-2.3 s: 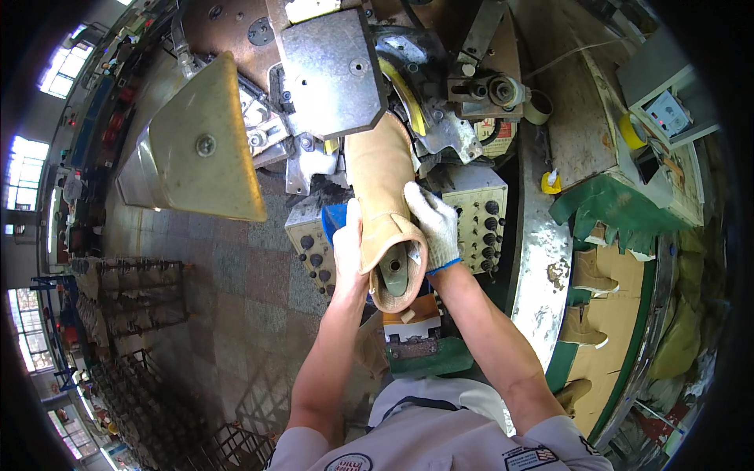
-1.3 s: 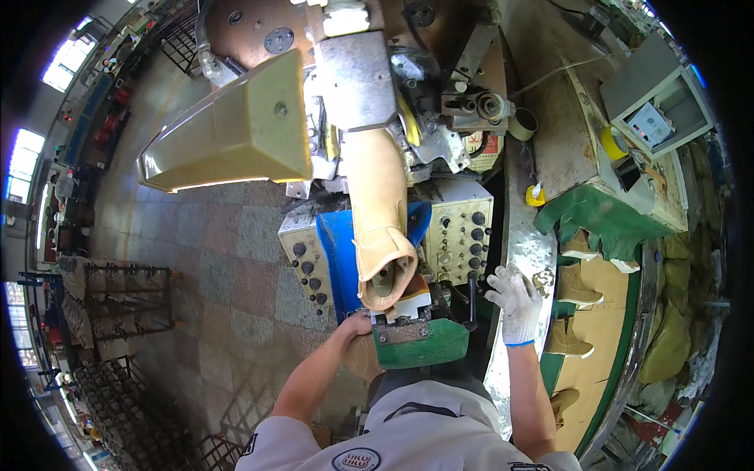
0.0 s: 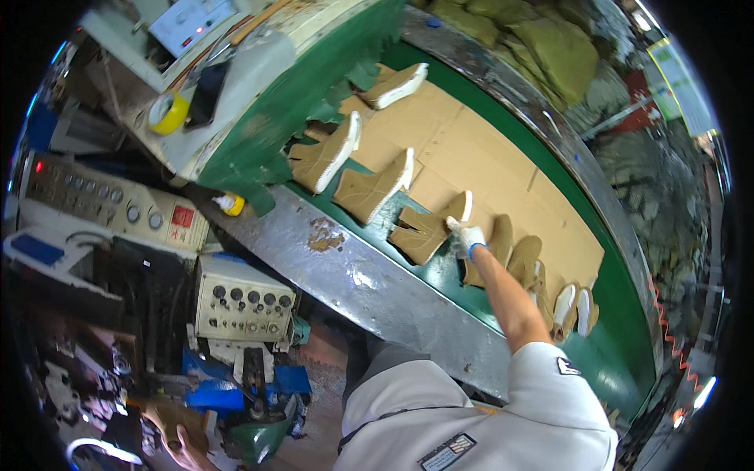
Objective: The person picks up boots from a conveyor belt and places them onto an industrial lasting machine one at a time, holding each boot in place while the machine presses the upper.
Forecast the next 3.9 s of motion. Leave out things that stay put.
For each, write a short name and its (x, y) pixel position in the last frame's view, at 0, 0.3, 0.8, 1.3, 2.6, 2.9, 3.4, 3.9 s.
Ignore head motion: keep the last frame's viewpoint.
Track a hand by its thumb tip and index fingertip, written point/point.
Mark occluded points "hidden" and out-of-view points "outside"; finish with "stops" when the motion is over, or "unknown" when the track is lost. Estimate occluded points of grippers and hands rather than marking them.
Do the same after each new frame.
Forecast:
tan suede boot: (177, 426) (169, 417) (190, 411) (223, 438) hidden (287, 380) (257, 452) (265, 382)
tan suede boot: (429, 231) (433, 228) (233, 387) (178, 406) (169, 409) stops
left hand: (175, 429)/(164, 433) (179, 431)/(166, 431) (217, 440)/(194, 429) (167, 412)/(162, 404) (220, 404)/(221, 395) (294, 387)/(276, 388) outside/(249, 461) (202, 461)/(200, 456)
right hand: (450, 219)/(457, 226) (434, 223)/(427, 216) (223, 375)/(220, 376) (167, 390)/(169, 375) (192, 363)/(193, 354) (249, 331)/(248, 321) (210, 395)/(209, 378) (236, 388)/(229, 352)

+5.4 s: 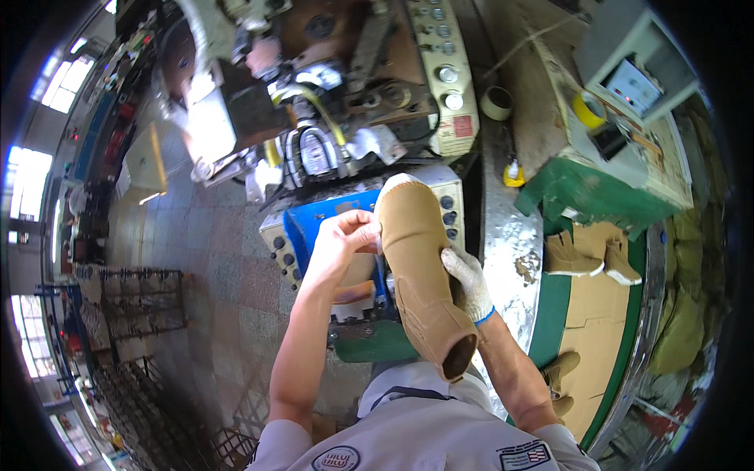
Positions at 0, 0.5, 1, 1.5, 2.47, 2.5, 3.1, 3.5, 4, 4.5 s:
tan suede boot: (356, 271) (356, 271) hidden hidden (290, 323) (297, 327) (558, 355) (563, 365) stops
tan suede boot: (421, 271) (330, 209) (326, 211) (328, 202) (317, 217) (317, 217) (317, 217) (316, 217) (349, 252) (326, 284)
tan suede boot: (570, 257) (570, 257) (570, 257) (570, 257) (570, 257) (570, 257) (570, 257) (571, 278) (498, 284) (343, 236)
left hand: (376, 223)/(380, 222) (289, 197)/(287, 185) (297, 201)/(327, 204) (305, 219)/(326, 217) (265, 364)/(268, 326) (275, 361)/(281, 325) (249, 242)/(252, 245) (297, 225)/(263, 205) (320, 284)/(312, 249) (308, 209)/(307, 198)
right hand: (445, 253)/(430, 240) (345, 183)/(341, 180) (341, 179)/(337, 183) (360, 194)/(356, 200) (403, 297)/(379, 270) (397, 298)/(369, 272) (569, 317)/(570, 328) (563, 275)/(564, 278) (513, 273)/(485, 265) (368, 211)/(364, 201)

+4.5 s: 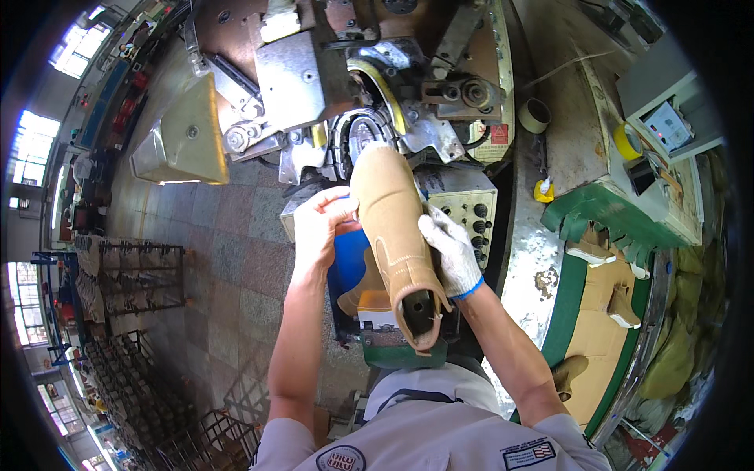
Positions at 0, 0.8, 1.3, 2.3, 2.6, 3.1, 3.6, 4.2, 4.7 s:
tan suede boot: (366, 290) hidden hidden (304, 346) (503, 323) (571, 381) stops
tan suede boot: (396, 241) (369, 204) (370, 210) (370, 210) (370, 210) (344, 223) (306, 215) (361, 274) (361, 274)
tan suede boot: (589, 248) (589, 248) (589, 248) (589, 248) (589, 248) (589, 248) (585, 270) (431, 262) (375, 209)
left hand: (352, 204)/(350, 192) (345, 195)/(374, 198) (362, 257)/(364, 251) (282, 355)/(296, 321) (345, 272)/(344, 263) (344, 242)/(320, 222) (325, 259)/(307, 228) (388, 213)/(386, 219) (329, 183)/(325, 168)
right hand: (425, 218)/(413, 204) (396, 178)/(387, 178) (441, 230)/(432, 222) (442, 323)/(413, 271) (542, 295)/(520, 278) (574, 293)/(575, 306) (586, 284)/(579, 268) (456, 246)/(443, 232) (401, 190)/(391, 177)

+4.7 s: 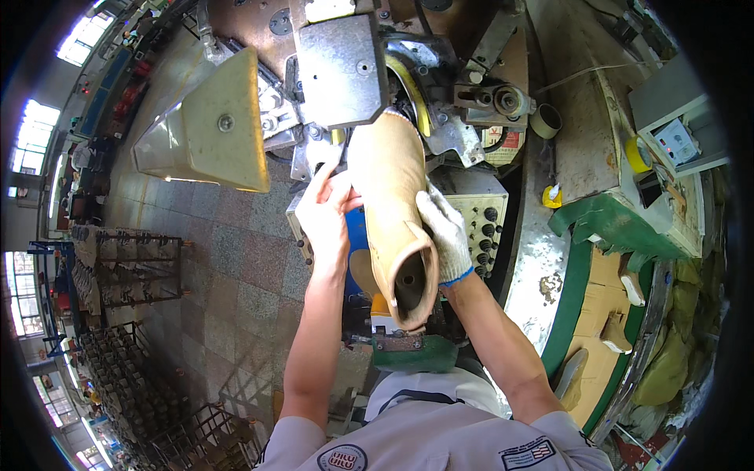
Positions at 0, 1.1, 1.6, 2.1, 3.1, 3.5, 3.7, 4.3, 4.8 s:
tan suede boot: (363, 273) hidden hidden (368, 276) (595, 359) (589, 389) stops
tan suede boot: (394, 212) (390, 206) (396, 214) (396, 214) (339, 204) (357, 231) (366, 245) (388, 278) (388, 278)
tan suede boot: (614, 333) (614, 333) (614, 333) (614, 333) (614, 333) (614, 333) (611, 350) (589, 333) (480, 288)
left hand: (346, 182)/(341, 166) (359, 207)/(391, 207) (354, 238)/(363, 235) (385, 301)/(378, 296) (357, 232)/(330, 211) (331, 236)/(312, 228) (312, 259)/(296, 253) (458, 218)/(451, 235) (434, 207)/(438, 212)
right hand: (423, 194)/(411, 179) (415, 186)/(401, 193) (442, 210)/(434, 199) (518, 268)/(509, 253) (601, 332)/(591, 329) (584, 369)/(585, 377) (607, 350)/(600, 356) (593, 335)/(584, 318) (508, 271)/(479, 261)

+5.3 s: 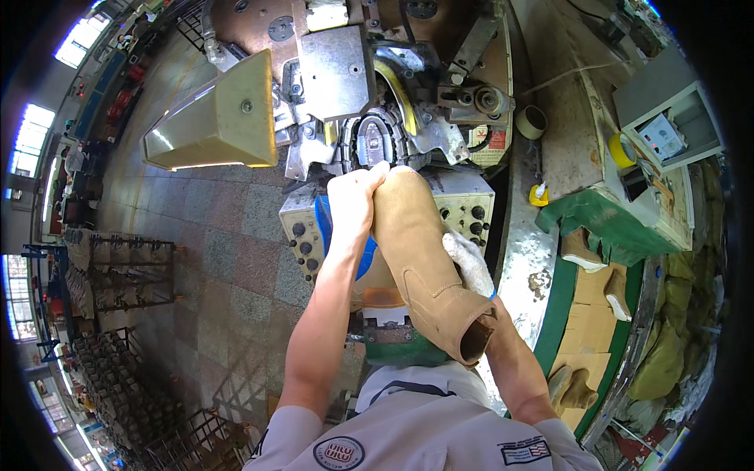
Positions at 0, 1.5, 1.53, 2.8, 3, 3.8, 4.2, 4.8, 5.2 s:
tan suede boot: (375, 278) hidden hidden (352, 296) (364, 277) (482, 351) (565, 339) (559, 360) (559, 360)
tan suede boot: (424, 261) (376, 194) (375, 191) (376, 213) (376, 213) (376, 213) (357, 212) (344, 227) (366, 269)
tan suede boot: (581, 251) (581, 251) (581, 251) (581, 251) (581, 251) (581, 251) (581, 251) (584, 278) (595, 286)
left hand: (379, 164)/(380, 182) (350, 197)/(378, 203) (350, 196)/(378, 203) (393, 281)/(382, 267) (378, 288)/(370, 273) (396, 310)/(397, 291) (367, 228)/(343, 205) (322, 276)/(309, 262) (388, 251)/(382, 239)
right hand: (443, 236)/(429, 225) (402, 176)/(389, 179) (403, 175)/(389, 178) (509, 275)/(497, 268) (518, 268)/(506, 260) (492, 347)/(480, 271) (565, 312)/(578, 310) (569, 269)/(565, 275) (574, 302)/(564, 280)

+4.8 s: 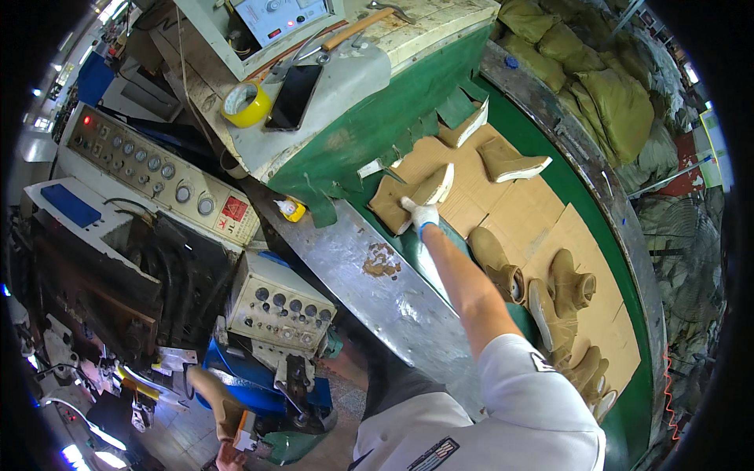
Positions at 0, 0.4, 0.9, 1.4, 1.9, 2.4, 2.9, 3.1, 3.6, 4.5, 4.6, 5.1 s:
tan suede boot: (220, 404) (262, 404) (262, 404) (262, 404) (276, 395) (287, 387) (297, 380) (286, 392) (276, 442) (466, 248) (466, 248) hidden
tan suede boot: (411, 198) (337, 284) (201, 424) (172, 427) (169, 421) (176, 417) (181, 424) (181, 424) (181, 424) hidden hidden hidden
tan suede boot: (511, 161) (511, 161) (511, 161) (511, 161) (511, 161) (511, 161) (511, 161) (511, 161) (511, 161) (518, 176) (512, 176) (476, 239)
left hand: (226, 447)/(220, 444) (222, 416)/(219, 408) (198, 396)/(199, 392) (177, 410)/(170, 402) (186, 403)/(199, 387) (198, 401)/(214, 388) (314, 389)/(314, 389) (300, 412)/(296, 411) outside/(252, 470) (224, 435)/(218, 434) (233, 447)/(227, 446) (230, 423)/(226, 420)
right hand: (399, 202)/(410, 203) (373, 287)/(354, 269) (226, 386)/(223, 370) (183, 392)/(178, 370) (186, 384)/(186, 376) (199, 383)/(205, 376) (274, 352)/(281, 335) (257, 365)/(266, 342) (226, 443)/(224, 435) (514, 177)/(518, 185) (513, 171)/(519, 178) (503, 237)/(477, 227)

